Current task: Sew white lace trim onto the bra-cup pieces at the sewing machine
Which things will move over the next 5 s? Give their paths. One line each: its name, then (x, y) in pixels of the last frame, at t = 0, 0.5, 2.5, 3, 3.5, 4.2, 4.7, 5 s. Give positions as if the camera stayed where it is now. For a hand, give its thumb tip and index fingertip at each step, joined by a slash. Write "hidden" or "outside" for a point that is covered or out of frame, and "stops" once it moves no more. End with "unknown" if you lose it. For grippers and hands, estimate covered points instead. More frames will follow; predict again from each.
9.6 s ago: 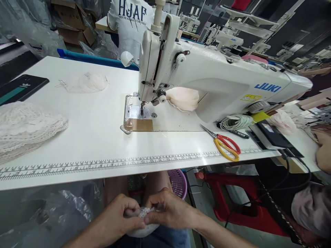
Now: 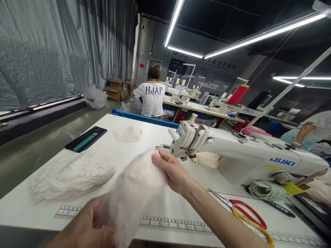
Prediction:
lace-trimmed bra cup: (136, 193) (130, 127) (133, 134) stops
white lace piece: hidden hidden (4, 185) (106, 193) (160, 198) (162, 192) hidden hidden
white lace piece: hidden hidden (96, 169) (126, 158) (190, 207) (187, 196) (207, 190) (207, 190)
left hand: (125, 227)/(130, 194) (121, 115)/(120, 115) (5, 161)/(9, 152) unknown
right hand: (155, 155)/(153, 161) (139, 117)/(140, 116) (114, 161)/(113, 164) (144, 151)/(151, 150) (205, 205)/(195, 179) (194, 214)/(182, 202) (206, 164)/(202, 162) (204, 158)/(205, 156)

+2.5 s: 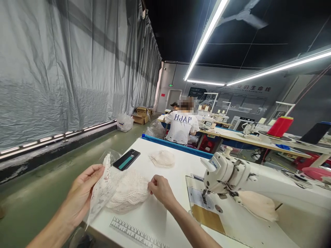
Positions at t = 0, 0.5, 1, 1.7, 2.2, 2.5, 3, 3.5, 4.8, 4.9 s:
white lace piece: (103, 187) (154, 214) (202, 238) (201, 234) hidden hidden hidden hidden hidden hidden
white lace piece: (136, 189) (167, 183) outside outside outside stops
right hand: (152, 185)/(153, 188) (188, 179)/(191, 179) outside/(242, 224) outside (255, 211)/(248, 206) (250, 202)/(250, 200) (254, 206)/(254, 202) (282, 218)/(274, 215) (302, 229)/(294, 233) (295, 228)/(285, 230)

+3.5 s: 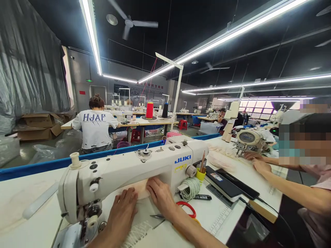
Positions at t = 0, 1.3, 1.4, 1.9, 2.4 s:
sheer mesh cup piece: hidden (145, 188) (144, 188) (144, 189) (182, 205)
left hand: (131, 206)/(139, 195) (138, 190)/(137, 183) (142, 190)/(142, 187) (145, 188)/(145, 191) (140, 178)/(140, 178)
right hand: (148, 186)/(145, 187) (155, 188)/(152, 196) (152, 190)/(148, 197) (150, 191)/(146, 197) (199, 213)/(187, 209)

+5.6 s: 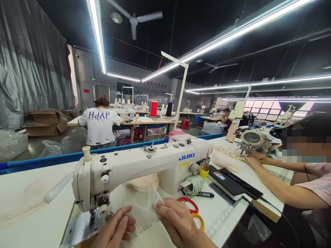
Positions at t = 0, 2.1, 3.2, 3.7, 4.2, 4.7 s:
sheer mesh cup piece: (145, 207) outside outside outside outside outside
left hand: (127, 209)/(130, 205) outside outside outside/(75, 236) (51, 247)/(70, 236) (55, 243)/(68, 236)
right hand: (162, 219)/(155, 218) outside outside outside outside outside

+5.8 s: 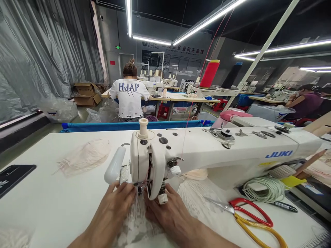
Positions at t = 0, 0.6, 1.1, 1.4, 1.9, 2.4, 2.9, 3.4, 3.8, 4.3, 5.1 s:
white lace piece: (137, 214) (138, 214) (140, 216) (139, 216) (138, 212) (137, 210) (135, 197) (131, 193) (129, 190) (131, 184) outside
sheer mesh cup piece: (136, 220) (138, 222) (141, 222) (141, 222) (141, 217) (139, 214) (136, 200) (130, 196) (127, 192) (130, 185) outside
left hand: (131, 194)/(136, 202) (138, 236)/(141, 234) (140, 223)/(146, 217) (133, 219)/(142, 221) (139, 234)/(146, 230) (141, 240)/(149, 232) (138, 213)/(143, 202) (138, 215)/(142, 207) (137, 216)/(144, 209) (139, 212)/(139, 193) (119, 227)/(119, 236)
right hand: (146, 210)/(147, 206) (149, 227)/(151, 235) (151, 219)/(148, 221) (153, 221)/(148, 229) (153, 232)/(156, 243) outside/(155, 245) (143, 223)/(144, 203) (143, 236)/(149, 217) (146, 221)/(150, 214) (147, 217)/(150, 206) (145, 239)/(140, 241)

